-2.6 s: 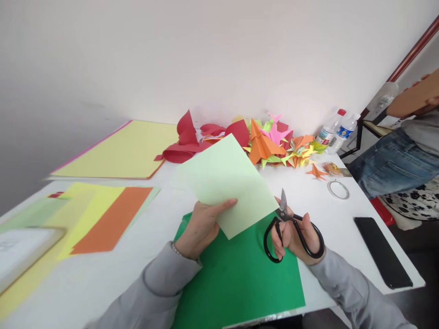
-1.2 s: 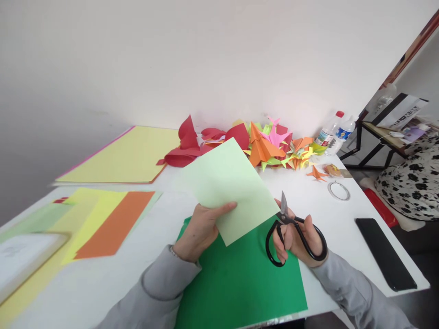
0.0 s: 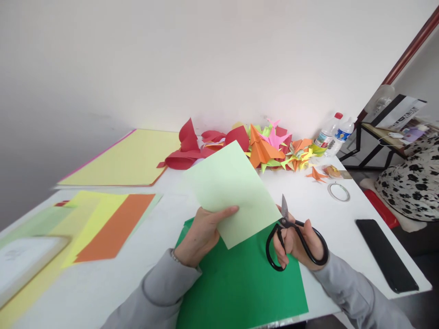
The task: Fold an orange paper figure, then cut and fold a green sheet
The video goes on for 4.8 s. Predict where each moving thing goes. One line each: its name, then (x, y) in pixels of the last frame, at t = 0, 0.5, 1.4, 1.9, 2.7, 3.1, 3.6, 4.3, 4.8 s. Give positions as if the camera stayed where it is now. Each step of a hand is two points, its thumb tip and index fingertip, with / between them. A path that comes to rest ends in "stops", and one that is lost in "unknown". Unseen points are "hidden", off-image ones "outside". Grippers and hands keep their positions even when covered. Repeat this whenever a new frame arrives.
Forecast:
light green paper sheet: (233, 192) (230, 191) (233, 195) (231, 195) (232, 199) (235, 201) (232, 199) (240, 205) (238, 208)
left hand: (240, 205)/(234, 189) (238, 204)/(230, 189) (240, 208)/(234, 191) (239, 207)/(232, 191) (239, 210)/(234, 191) (241, 212)/(237, 194) (239, 210)/(235, 193) (244, 214)/(243, 198) (237, 207)/(236, 191)
right hand: (307, 217)/(270, 202) (310, 215)/(270, 203) (303, 219)/(266, 218) (307, 217)/(269, 206) (304, 221)/(292, 258) (304, 218)/(291, 256) (307, 216)/(268, 210) (303, 217)/(266, 227) (306, 217)/(266, 214)

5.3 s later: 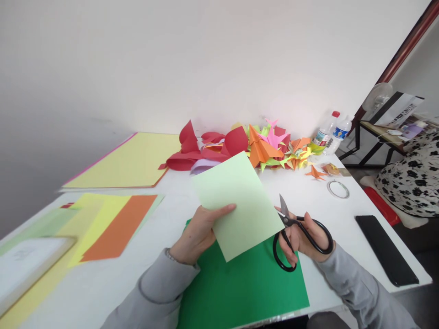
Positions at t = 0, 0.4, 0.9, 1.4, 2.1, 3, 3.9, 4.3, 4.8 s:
light green paper sheet: (237, 204) (236, 203) (236, 205) (237, 209) (241, 210) (241, 211) (243, 212) (242, 210) (245, 214)
left hand: (239, 204)/(234, 189) (237, 204)/(233, 191) (236, 206)/(235, 192) (238, 207)/(238, 193) (241, 209)/(239, 193) (241, 210)/(240, 195) (244, 210)/(241, 194) (242, 209)/(237, 192) (245, 213)/(244, 198)

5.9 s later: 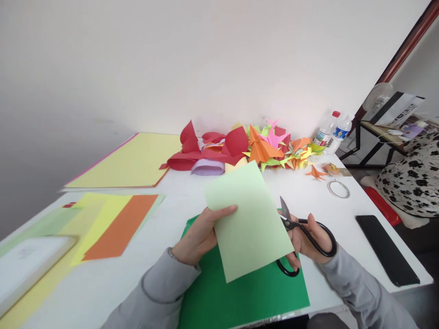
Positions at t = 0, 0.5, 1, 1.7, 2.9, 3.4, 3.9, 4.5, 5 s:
left hand: (239, 207)/(240, 196) (242, 206)/(239, 192) (241, 204)/(238, 191) (239, 202)/(235, 188) (239, 203)/(237, 192) (242, 207)/(240, 194) (245, 209)/(243, 195) stops

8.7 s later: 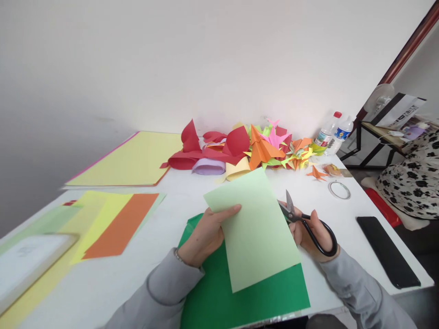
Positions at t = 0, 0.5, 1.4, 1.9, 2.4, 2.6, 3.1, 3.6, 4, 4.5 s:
light green paper sheet: (250, 228) (254, 234) (255, 238) (254, 237) (252, 236) (255, 239) (255, 240) (251, 233) (241, 219) (236, 209)
black-handled scissors: (301, 228) (301, 229) (301, 230) (301, 231) (300, 229) (301, 230) (300, 229) (309, 223) (311, 226) (312, 236)
left hand: (243, 205)/(241, 193) (248, 209)/(246, 196) (243, 205)/(243, 196) (244, 206)/(242, 201) (242, 205)/(243, 201) (244, 207)/(244, 201) (245, 207)/(245, 203) (238, 204)/(239, 197) (228, 199)/(233, 194) (222, 196)/(226, 191)
right hand: (311, 208)/(274, 208) (309, 208)/(273, 206) (310, 208)/(273, 211) (310, 210)/(274, 207) (310, 210)/(275, 206) (309, 211)/(274, 207) (310, 210)/(274, 207) (322, 202)/(281, 200) (326, 203)/(280, 201) (330, 212)/(274, 215)

